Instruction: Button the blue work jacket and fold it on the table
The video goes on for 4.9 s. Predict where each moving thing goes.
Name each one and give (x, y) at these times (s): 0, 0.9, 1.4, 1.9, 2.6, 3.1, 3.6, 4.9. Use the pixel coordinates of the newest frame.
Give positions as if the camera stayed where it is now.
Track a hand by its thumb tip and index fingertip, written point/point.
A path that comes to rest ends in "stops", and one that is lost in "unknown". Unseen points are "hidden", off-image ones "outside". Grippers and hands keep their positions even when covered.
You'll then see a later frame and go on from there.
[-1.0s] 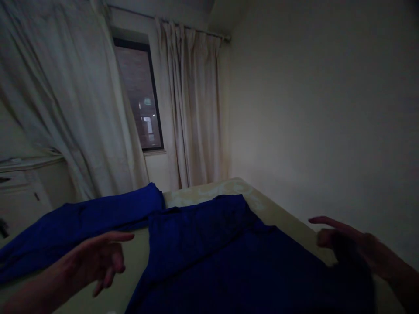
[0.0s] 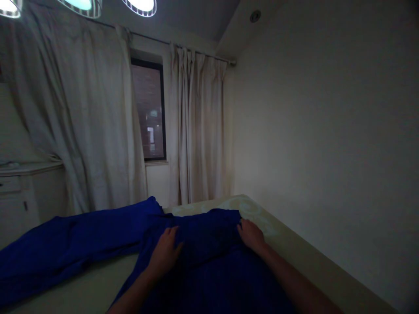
blue work jacket with reflective stripes: (206, 270) (201, 270) (196, 277) (201, 275) (183, 284) (190, 294) (198, 311) outside
right hand: (239, 225)/(240, 225) (179, 214)/(182, 210) (195, 237)/(190, 240) (282, 209)/(283, 205) (192, 194)/(193, 188) (199, 224)/(200, 225) (205, 222)/(204, 222) unknown

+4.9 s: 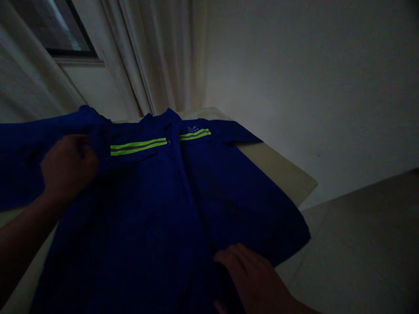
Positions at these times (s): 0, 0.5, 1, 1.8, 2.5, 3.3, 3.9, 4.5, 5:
blue work jacket with reflective stripes: (180, 196) (176, 193) (178, 192) (184, 185) (183, 191) (181, 184) (183, 189) (187, 198) (193, 217)
left hand: (91, 147)/(91, 141) (207, 254)/(202, 212) (211, 260)/(206, 215) (165, 151)/(166, 143) (163, 148)/(164, 144) (172, 147)/(174, 142) (169, 147)/(172, 141) (203, 210)/(193, 183) (192, 195)/(187, 176)
right hand: (213, 296)/(214, 262) (231, 294)/(237, 311) (266, 253)/(278, 275) (169, 143)/(171, 142) (173, 147)/(171, 144) (187, 179)/(188, 179) (249, 306)/(238, 300) (252, 309)/(245, 311) outside

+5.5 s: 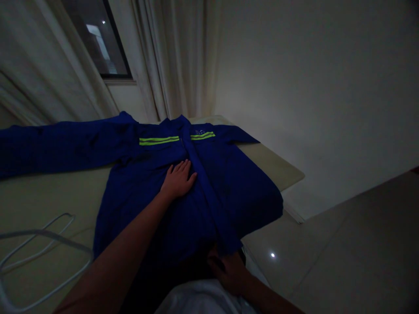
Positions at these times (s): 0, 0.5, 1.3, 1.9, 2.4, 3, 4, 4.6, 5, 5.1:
left hand: (195, 172)/(192, 161) (196, 172)/(190, 161) (196, 172)/(191, 161) (211, 227)/(213, 214) (208, 253)/(219, 238) (206, 246)/(217, 238) (213, 247)/(220, 241) (215, 250)/(221, 240) stops
right hand: (212, 259)/(209, 257) (212, 258)/(209, 256) (211, 257)/(210, 256) (226, 253)/(225, 250) (236, 241)/(228, 238) (232, 244)/(224, 239) (230, 241)/(223, 239) (231, 243)/(224, 241) stops

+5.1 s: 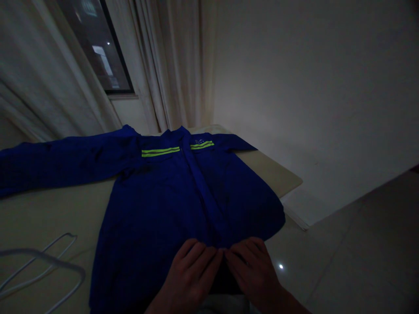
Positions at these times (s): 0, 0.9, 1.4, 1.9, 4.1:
blue work jacket with reflective stripes: (193, 194) (192, 197) (193, 197) (188, 196) (184, 187)
left hand: (216, 264)/(223, 254) (207, 286)/(218, 269) (204, 291)/(217, 278) (214, 281)/(223, 274) (135, 187)/(136, 181)
right hand: (229, 252)/(224, 253) (223, 256)/(224, 264) (222, 264)/(219, 261) (219, 255)/(223, 256) (188, 145)/(187, 145)

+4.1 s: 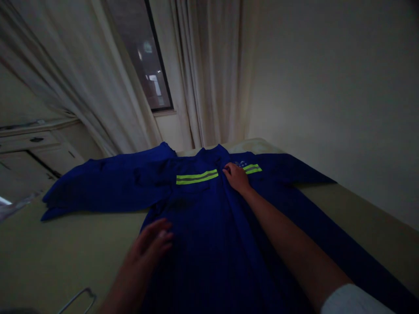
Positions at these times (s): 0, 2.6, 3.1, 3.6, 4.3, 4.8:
blue work jacket with reflective stripes: (219, 227) (233, 217) (228, 217) (230, 217) (216, 217) (216, 221)
left hand: (162, 236)/(164, 224) (196, 161)/(188, 159) unknown

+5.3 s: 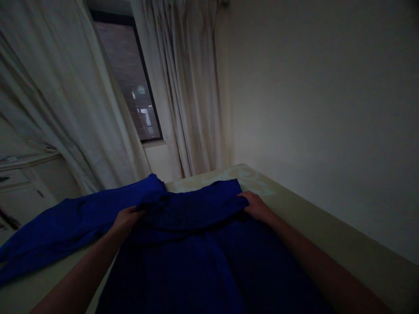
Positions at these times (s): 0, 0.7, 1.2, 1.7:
blue work jacket with reflective stripes: (206, 253) (186, 288) outside (183, 232)
right hand: (241, 206)/(234, 194) outside/(260, 296) outside (254, 168)/(243, 152)

